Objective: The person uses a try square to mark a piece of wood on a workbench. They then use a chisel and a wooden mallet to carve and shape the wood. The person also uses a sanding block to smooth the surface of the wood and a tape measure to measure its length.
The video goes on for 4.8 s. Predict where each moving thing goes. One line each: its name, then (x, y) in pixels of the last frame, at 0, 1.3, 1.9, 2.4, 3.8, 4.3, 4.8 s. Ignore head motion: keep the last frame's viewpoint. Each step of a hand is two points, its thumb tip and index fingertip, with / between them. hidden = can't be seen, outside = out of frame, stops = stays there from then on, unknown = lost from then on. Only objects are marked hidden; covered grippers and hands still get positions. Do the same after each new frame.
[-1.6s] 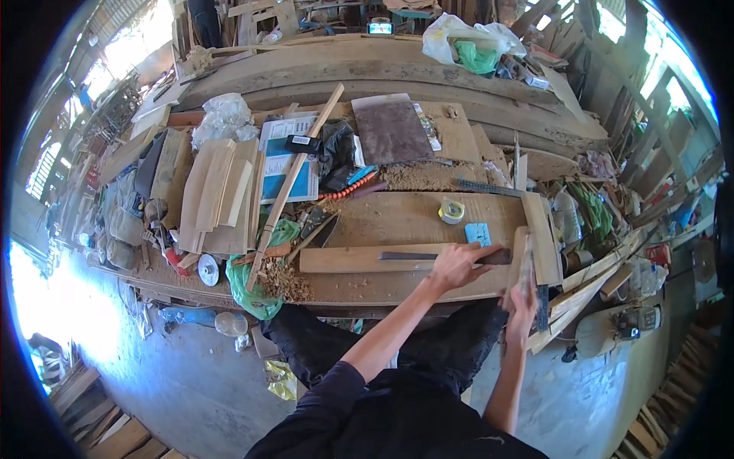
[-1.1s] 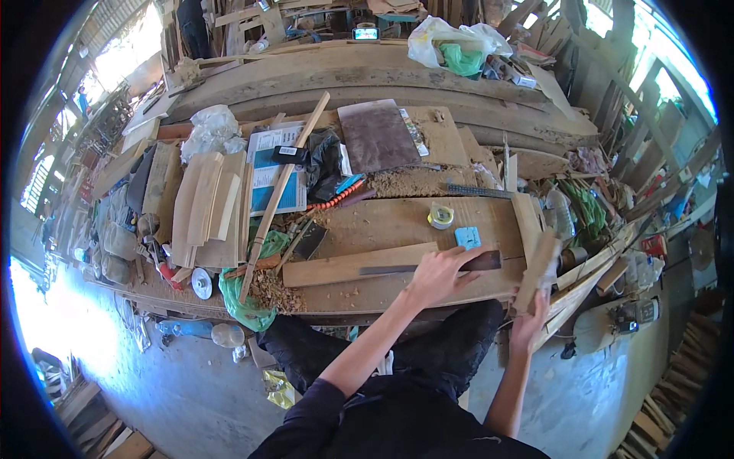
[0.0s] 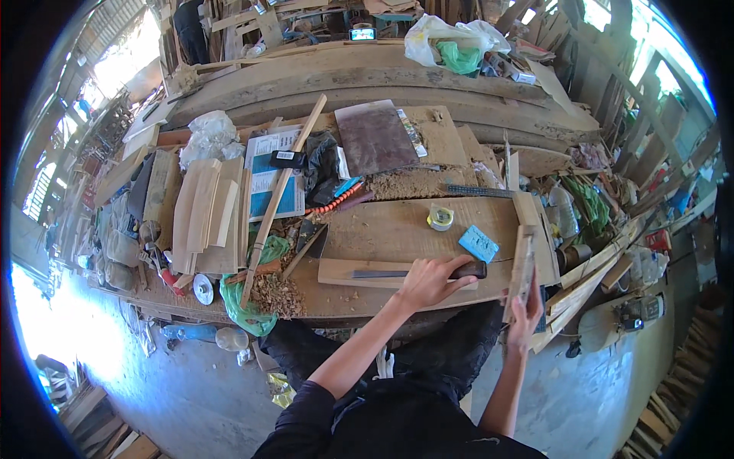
dark-handled chisel: (420, 273) (409, 265) (404, 269) (406, 268) (426, 267) (428, 263) (367, 260)
wooden block mallet: (522, 273) (490, 281) (516, 274) (496, 280) (537, 285) (503, 281) (518, 291)
long wooden workpiece: (396, 274) (354, 270) (354, 270) (354, 270) (354, 270) (354, 270) (351, 263)
left hand: (474, 281)/(467, 258) (469, 274)/(460, 252) (459, 282)/(452, 257) (460, 279)/(456, 255) (480, 280)/(476, 256) (484, 277)/(479, 252) (418, 257)/(408, 232)
right hand: (519, 297)/(537, 268) (493, 302)/(504, 274) (494, 303)/(511, 272) (488, 307)/(514, 268) (513, 310)/(534, 279) (500, 307)/(528, 269) (511, 314)/(530, 284)

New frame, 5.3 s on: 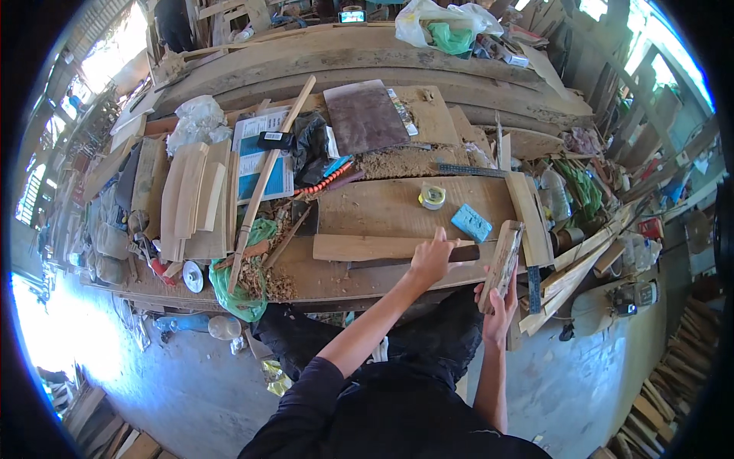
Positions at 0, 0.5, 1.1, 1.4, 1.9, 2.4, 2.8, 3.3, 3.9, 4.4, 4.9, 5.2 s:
dark-handled chisel: (414, 259) (433, 251) (425, 246) (419, 244) (421, 240) (426, 242) (431, 242) (440, 244) (446, 246) (388, 231) (381, 253) (421, 250)
wooden block mallet: (501, 265) (539, 265) (524, 273) (525, 268) (494, 268) (520, 267) (535, 270) (511, 272) (536, 269) (518, 265) (493, 262) (514, 267)
long wooden workpiece: (393, 249) (388, 250) (384, 245) (384, 245) (384, 245) (384, 245) (384, 245) (384, 245) (384, 245) (357, 240) (378, 244) (388, 243)
left hand: (462, 265)/(456, 241) (488, 267)/(476, 244) (478, 264)/(465, 240) (475, 261)/(462, 236) (476, 255)/(464, 230) (481, 259)/(468, 234) (487, 259)/(475, 235) (496, 261)/(484, 236) (499, 262)/(487, 238) (448, 247)/(430, 217) (436, 259)/(428, 231) (481, 264)/(466, 241)
right hand: (495, 289)/(515, 259) (526, 288)/(542, 262) (507, 295)/(523, 267) (498, 295)/(522, 264) (494, 290)/(520, 254) (506, 293)/(529, 259) (520, 291)/(542, 265) (503, 299)/(535, 262) (519, 297)/(546, 265) (507, 292)/(534, 255) (483, 291)/(508, 252) (503, 294)/(528, 260)

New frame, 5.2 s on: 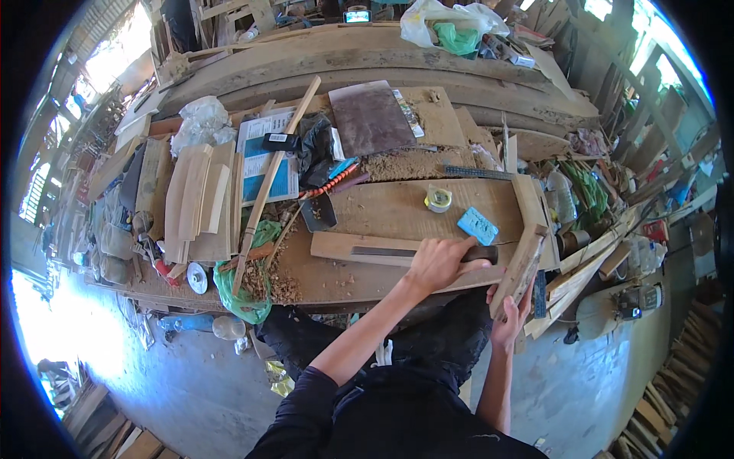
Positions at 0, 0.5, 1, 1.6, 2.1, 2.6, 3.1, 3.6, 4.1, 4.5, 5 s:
dark-handled chisel: (424, 254) (432, 249) (431, 249) (435, 247) (443, 248) (446, 250) (453, 254) (405, 247) stops
wooden block mallet: (518, 271) (509, 266) (521, 272) (514, 272) (542, 272) (519, 276) (554, 274) (523, 263) (485, 265) (498, 257) (502, 255)
long wooden workpiece: (390, 251) (360, 240) stops
left hand: (486, 267)/(470, 243) (486, 263)/(472, 243) (487, 263)/(472, 244) (491, 261)/(476, 240) (497, 264)/(482, 243) (504, 268)/(488, 248) (511, 282)/(497, 260) (464, 259)/(444, 241) (462, 252)/(444, 236) stops
right hand: (508, 298)/(533, 263) (501, 295)/(523, 257) (500, 304)/(534, 261) (506, 301)/(539, 257) (504, 303)/(540, 261) (517, 301)/(548, 262) (533, 305)/(566, 269) (499, 286)/(535, 251) (482, 292)/(505, 252) (488, 288)/(512, 248) (478, 286)/(504, 250)

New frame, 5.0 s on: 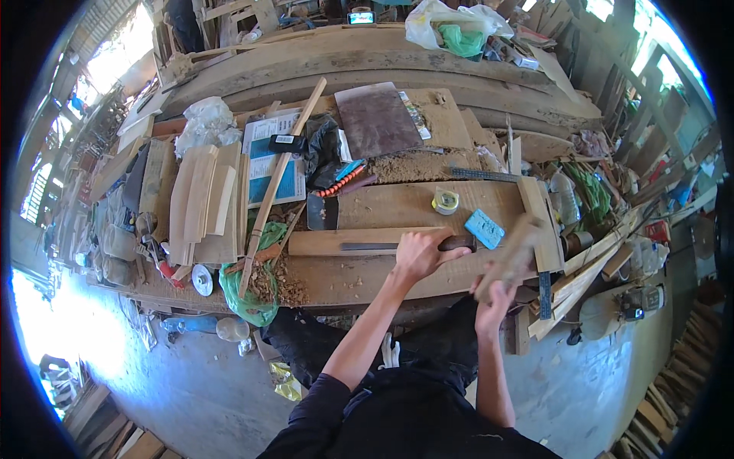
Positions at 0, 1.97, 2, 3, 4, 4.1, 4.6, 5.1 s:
dark-handled chisel: (409, 246) (427, 237) (426, 240) (433, 238) (425, 276) (420, 278) (485, 219) (502, 213)
wooden block mallet: (508, 257) (530, 267) (516, 261) (513, 261) (474, 265) stops
left hand: (467, 254)/(447, 237) (483, 250)/(465, 233) (483, 250)/(464, 233) (489, 249)/(470, 229) (480, 307)/(474, 286) (471, 308)/(467, 287) (414, 255)/(417, 225) (383, 251)/(384, 229)
right hand: (485, 288)/(509, 252) (493, 296)/(522, 256) (488, 297)/(519, 255) (499, 285)/(523, 252) (479, 311)/(492, 283) (468, 313)/(479, 291) (508, 265)/(518, 256) (513, 248)/(524, 240)

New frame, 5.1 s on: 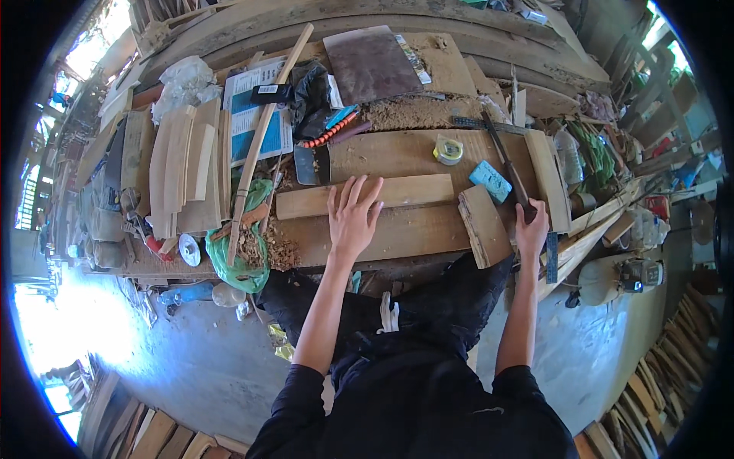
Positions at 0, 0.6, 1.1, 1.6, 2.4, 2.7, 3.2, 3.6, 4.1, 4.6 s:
wooden block mallet: (484, 225) (483, 215) (503, 209) stops
dark gray sanding pad: (312, 164) (306, 164) (282, 157) (359, 194) (351, 194) (378, 189) (406, 194) (367, 196) (337, 196) (311, 198)
left hand: (381, 204)/(381, 179) (325, 175)/(315, 175) (266, 165)/(271, 165) (361, 203)/(357, 201) (383, 216)/(380, 190) (396, 214)/(397, 189) (424, 223)/(427, 198) (394, 220)/(395, 195) (371, 219)/(369, 194) (346, 216)/(343, 191)
right hand: (520, 205)/(532, 198) (477, 240)/(504, 205) (453, 221)/(467, 193) (419, 213)/(437, 170) (415, 218)/(433, 185) (421, 217)/(439, 183) (430, 220)/(444, 186) stops

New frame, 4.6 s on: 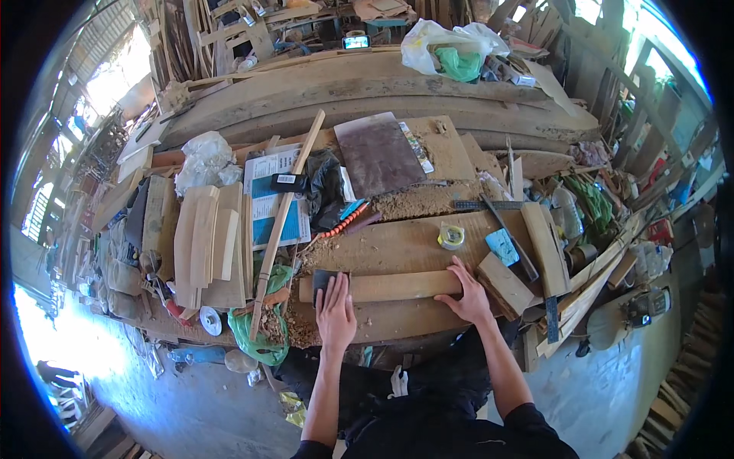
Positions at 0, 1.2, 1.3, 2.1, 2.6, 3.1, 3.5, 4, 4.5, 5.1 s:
dark gray sanding pad: (329, 286) (331, 286) (360, 281) (412, 272) (353, 282) (335, 287) (366, 285) (410, 279) (410, 278) (388, 282)
left hand: (360, 300)/(356, 277) (357, 298)/(353, 276) (385, 298)/(384, 276) (428, 293)/(431, 271) (383, 299)/(381, 277) (367, 297)/(364, 275) (387, 302)/(386, 279) (429, 302)/(428, 279) (427, 303)/(426, 278) (411, 304)/(407, 279)

